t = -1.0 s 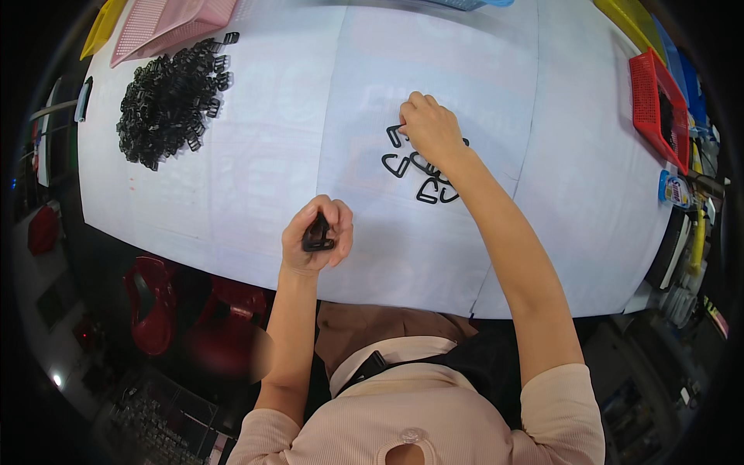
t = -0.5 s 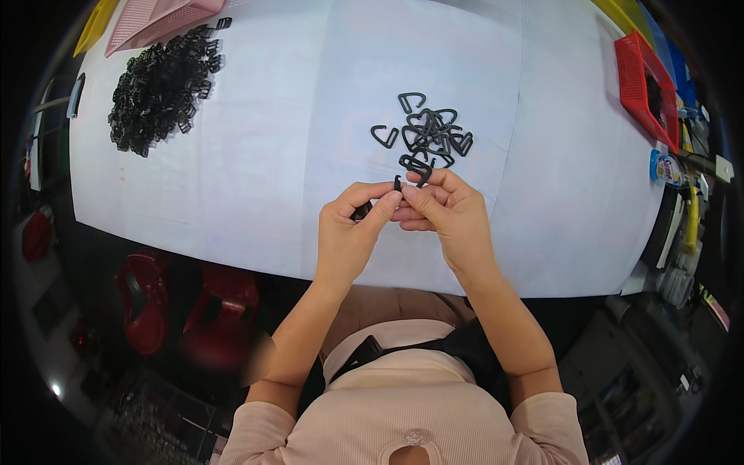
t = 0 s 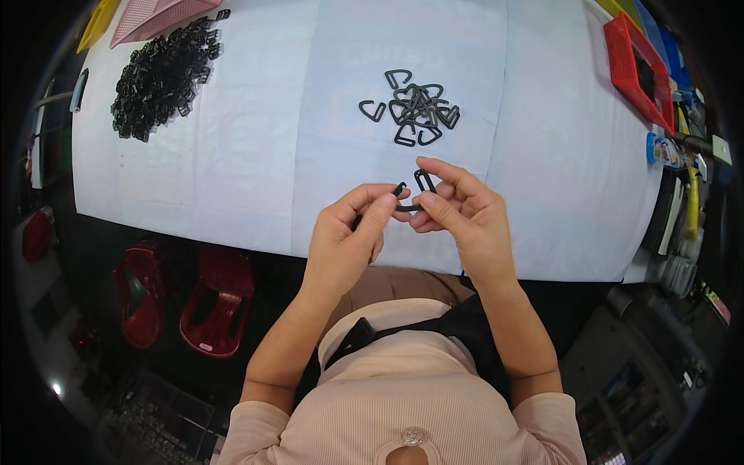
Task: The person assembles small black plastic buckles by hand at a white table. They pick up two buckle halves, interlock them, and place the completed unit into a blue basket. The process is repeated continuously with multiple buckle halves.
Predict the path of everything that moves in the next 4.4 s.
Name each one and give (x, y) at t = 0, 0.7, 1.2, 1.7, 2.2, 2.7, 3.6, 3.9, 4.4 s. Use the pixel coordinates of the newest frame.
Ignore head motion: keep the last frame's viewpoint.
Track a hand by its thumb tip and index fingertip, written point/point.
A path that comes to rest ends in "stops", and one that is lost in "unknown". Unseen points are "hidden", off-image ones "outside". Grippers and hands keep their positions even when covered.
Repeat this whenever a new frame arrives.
black plastic hook buckle: (415, 193) (427, 220) (423, 211) (425, 206) outside hidden hidden hidden hidden
black plastic hook buckle: (399, 79) (399, 79) (399, 79) (399, 79) (399, 79) (400, 80) (391, 239) (393, 252) (404, 262)
left hand: (391, 199)/(401, 203) (407, 210)/(414, 234) (403, 207)/(411, 232) (402, 203)/(413, 224) outside outside (378, 215)/(404, 221) (372, 224)/(405, 233) (397, 263)/(415, 239)
right hand: (427, 198)/(419, 166) (449, 205)/(442, 199) (456, 208)/(437, 194) (433, 215)/(428, 191) (466, 95)/(458, 99) (406, 84)/(412, 79) (416, 225)/(418, 223) (423, 233)/(422, 233) (431, 255)/(426, 238)

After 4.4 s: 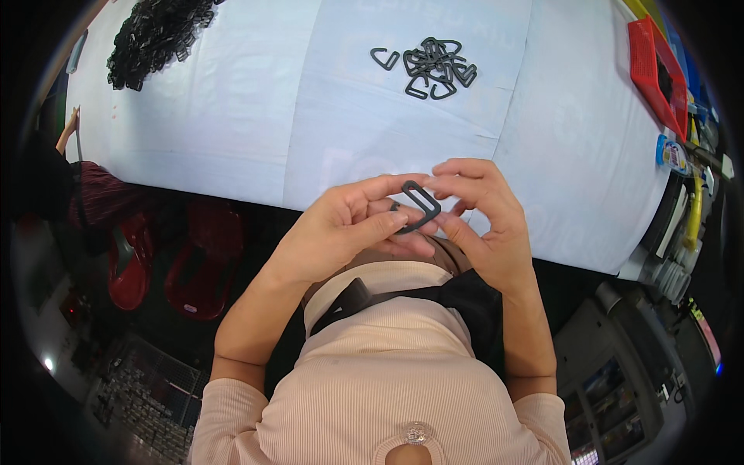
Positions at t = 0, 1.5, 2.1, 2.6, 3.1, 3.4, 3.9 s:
black plastic hook buckle: (416, 207) (426, 204) (341, 117) (355, 109) (370, 101) (380, 125) (396, 157)
black plastic hook buckle: hidden hidden hidden hidden (422, 91) (434, 135) (435, 149)
left hand: (406, 209)/(425, 187) (405, 193)/(413, 216) (355, 91)/(355, 99) (405, 56)/(399, 49) (402, 92)/(391, 97) (423, 126)/(414, 124) (418, 142)/(424, 160)
right hand: (444, 205)/(440, 185) (427, 182)/(419, 183) (633, 428)/(646, 424) (670, 342)/(709, 319) (520, 136)/(541, 88) (458, 154)/(456, 126) (439, 172)/(434, 161)

